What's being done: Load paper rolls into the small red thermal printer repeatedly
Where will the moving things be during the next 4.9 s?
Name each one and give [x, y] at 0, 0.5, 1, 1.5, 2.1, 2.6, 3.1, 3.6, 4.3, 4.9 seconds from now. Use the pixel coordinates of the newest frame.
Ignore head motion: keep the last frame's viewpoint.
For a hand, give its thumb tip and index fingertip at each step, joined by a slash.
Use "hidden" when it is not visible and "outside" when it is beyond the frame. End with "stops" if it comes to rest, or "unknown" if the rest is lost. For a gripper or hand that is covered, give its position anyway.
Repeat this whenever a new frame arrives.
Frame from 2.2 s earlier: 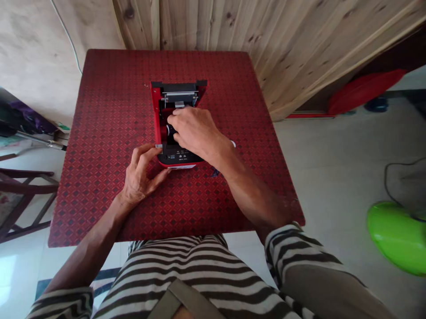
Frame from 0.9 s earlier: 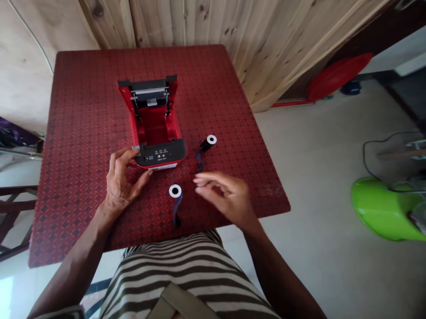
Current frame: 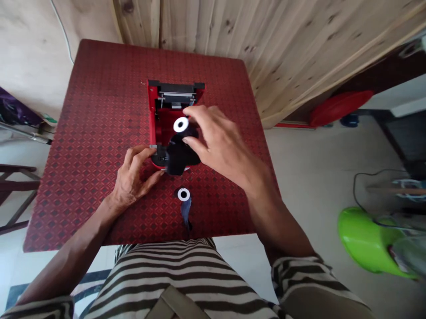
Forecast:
black paper roll with white ends: [183, 128] [171, 136] [172, 139] [173, 136] [173, 136] [173, 136] [173, 136] [173, 136] [173, 136] [168, 133]
left hand: [161, 172]/[155, 148] [162, 172]/[156, 149] [160, 173]/[153, 147] [172, 87]/[163, 68] [172, 165]/[170, 139] [169, 175]/[168, 137] [162, 170]/[155, 146] [162, 171]/[154, 148] [163, 169]/[154, 146] [165, 171]/[157, 145]
right hand: [191, 137]/[178, 123] [174, 133]/[169, 137] [174, 141]/[163, 134] [185, 147]/[176, 155] [187, 150]/[177, 154] [203, 146]/[199, 139] [199, 143]/[191, 151] [199, 145]/[190, 151] [207, 137]/[198, 136] [162, 128]/[165, 133]

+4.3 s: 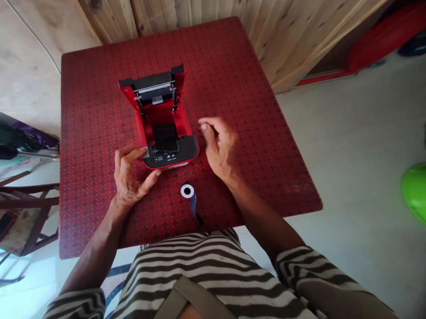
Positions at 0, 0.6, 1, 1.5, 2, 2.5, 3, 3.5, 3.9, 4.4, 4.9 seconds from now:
black paper roll with white ends: [188, 192] [188, 192] [188, 192] [188, 192] [188, 192] [193, 158] [164, 131] [168, 132] [162, 143] [163, 135] [163, 135]
black paper roll with white ends: [164, 134] [162, 130] [161, 126] [220, 128] stops
left hand: [160, 171]/[145, 150] [164, 171]/[149, 148] [163, 171]/[149, 148] [164, 171]/[148, 147] [166, 174]/[149, 147] [164, 173]/[150, 148] [165, 173]/[150, 149] [165, 173]/[150, 148] [152, 173]/[136, 142] [141, 97]/[146, 85] [163, 173]/[161, 134]
right hand: [200, 126]/[191, 127] [155, 127]/[160, 131] [159, 131]/[162, 126] [216, 133]/[218, 123] [198, 192]/[188, 180] [190, 172]/[178, 156] [166, 129]/[165, 137] [161, 128]/[164, 134] [168, 145]/[155, 142] [176, 143]/[167, 150] [175, 147]/[168, 153]

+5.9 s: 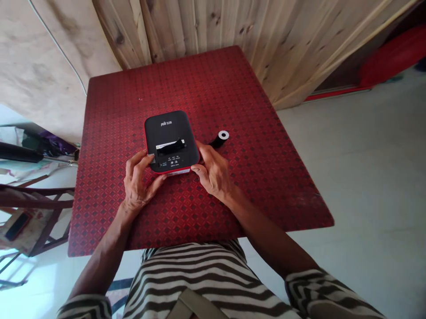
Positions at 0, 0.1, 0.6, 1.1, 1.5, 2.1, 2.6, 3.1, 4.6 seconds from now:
black paper roll with white ends: [169, 144] [169, 144] [169, 144] [169, 144] [169, 144] [165, 142] [164, 137] [187, 196] [187, 198]
black paper roll with white ends: [221, 138] [221, 138] [221, 138] [221, 138] [221, 138] [221, 138] [221, 138] [221, 138] [170, 140]
right hand: [192, 167]/[188, 141] [189, 170]/[189, 141] [180, 173]/[187, 145] [181, 172]/[188, 146] [181, 171]/[188, 147] [166, 137]/[163, 142] [167, 138]/[161, 137] [186, 201]/[181, 192] [176, 136]/[168, 145]

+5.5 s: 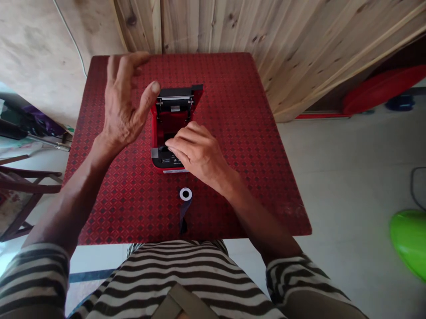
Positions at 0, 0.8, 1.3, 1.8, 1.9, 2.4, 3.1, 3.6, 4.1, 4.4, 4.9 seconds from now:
black paper roll with white ends: [170, 139] [170, 139] [170, 139] [170, 139] [170, 139] [170, 139] [170, 139] [171, 133] [232, 133] [226, 141] [227, 140]
left hand: [160, 90]/[150, 61] [170, 162]/[174, 143] [170, 174]/[168, 142] [167, 173]/[159, 149] [167, 174]/[159, 149] [166, 172]/[159, 152] [166, 173]/[157, 149] [166, 173]/[157, 149] [165, 171]/[157, 149] [165, 172]/[156, 148] [168, 175]/[158, 149]
right hand: [170, 145]/[164, 149] [180, 154]/[170, 158] [203, 149]/[198, 135] [205, 150]/[192, 146] [205, 150]/[192, 147] [206, 150]/[192, 147] [184, 134]/[179, 135] [170, 136]/[166, 135] [229, 134]/[233, 129] [223, 148]/[228, 136] [185, 200]/[178, 189]

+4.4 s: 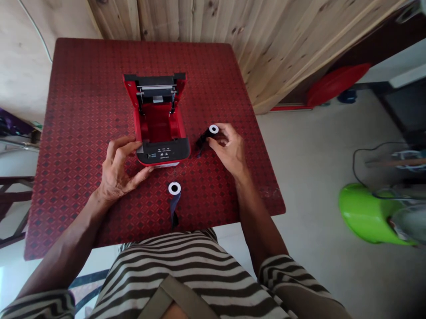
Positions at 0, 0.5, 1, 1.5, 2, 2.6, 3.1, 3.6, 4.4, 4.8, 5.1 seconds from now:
black paper roll with white ends: [174, 191] [176, 188] [159, 126] [158, 131] [158, 137] [158, 132] hidden hidden hidden hidden hidden
left hand: [152, 167]/[141, 142] [155, 170]/[143, 143] [154, 170]/[143, 144] [155, 169]/[143, 143] [154, 170]/[143, 143] [150, 85]/[147, 70] [156, 160]/[158, 131] [161, 172]/[159, 134] [156, 168]/[143, 143] [154, 168]/[141, 144] [157, 168]/[141, 147]
right hand: [209, 139]/[213, 127] [175, 194]/[166, 183] [163, 137]/[157, 124] [156, 131]/[161, 135] [162, 134]/[146, 135] [160, 143]/[160, 151] [165, 146]/[159, 151] [165, 147]/[158, 146] [194, 141]/[181, 140] stops

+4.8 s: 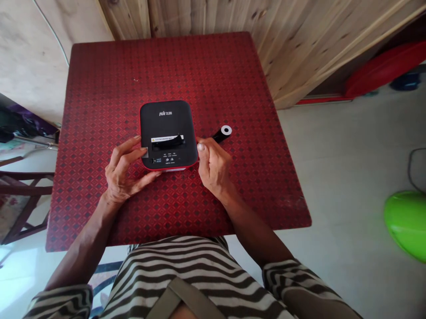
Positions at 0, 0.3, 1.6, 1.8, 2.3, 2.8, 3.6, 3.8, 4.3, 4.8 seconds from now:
black paper roll with white ends: hidden hidden [164, 126] [164, 126] [173, 137] [180, 198] stops
black paper roll with white ends: [224, 133] [224, 133] [224, 133] [224, 133] [224, 133] [224, 133] [235, 130] [167, 135] [168, 131] [163, 137]
left hand: [160, 173]/[147, 150] [163, 173]/[147, 152] [161, 172]/[148, 150] [161, 173]/[148, 151] [162, 173]/[148, 151] [161, 173]/[147, 149] [162, 173]/[148, 150] [161, 174]/[149, 150] [162, 174]/[150, 150] [142, 145]/[131, 115]
right hand: [201, 146]/[188, 146] [201, 145]/[189, 145] [168, 128]/[162, 126] [168, 126]/[162, 127] [171, 149]/[165, 137] [181, 208]/[176, 193] [221, 144]/[211, 125] [179, 140]/[165, 135] [174, 131]/[168, 138] [167, 154]/[162, 150]

